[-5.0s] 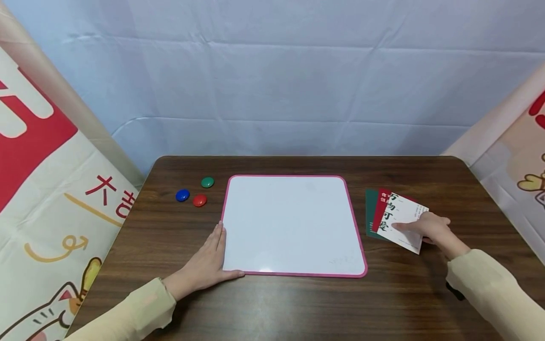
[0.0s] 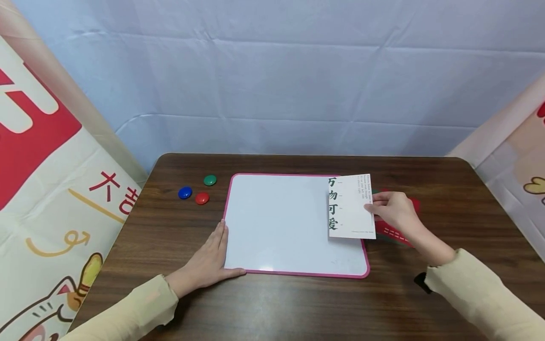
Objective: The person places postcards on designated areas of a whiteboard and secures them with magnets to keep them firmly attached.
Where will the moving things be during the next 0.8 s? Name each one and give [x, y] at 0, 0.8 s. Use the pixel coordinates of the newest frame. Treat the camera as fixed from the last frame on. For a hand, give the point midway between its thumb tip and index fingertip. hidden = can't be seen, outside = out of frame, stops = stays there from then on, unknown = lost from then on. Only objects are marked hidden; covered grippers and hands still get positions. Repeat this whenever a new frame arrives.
white postcard with black calligraphy: [351, 207] [331, 205]
right hand: [375, 204] [354, 200]

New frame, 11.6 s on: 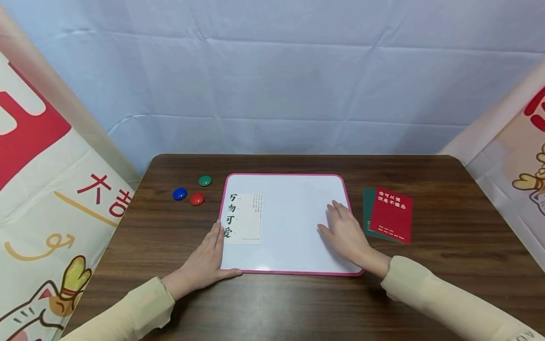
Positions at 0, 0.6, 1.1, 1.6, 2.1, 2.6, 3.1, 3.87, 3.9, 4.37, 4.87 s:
right hand: [330, 218] [345, 226] [346, 236] [344, 242] [345, 248] unknown

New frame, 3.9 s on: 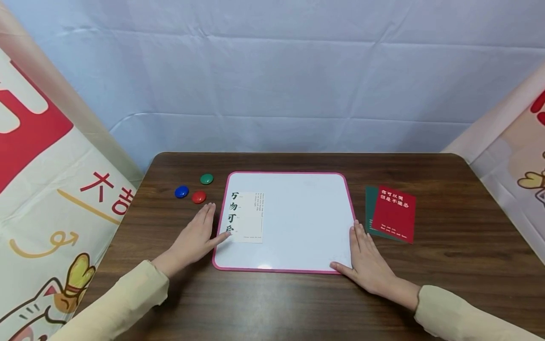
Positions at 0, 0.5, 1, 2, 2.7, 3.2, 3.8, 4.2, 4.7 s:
left hand: [228, 220] [220, 207] [218, 203] [212, 196] stops

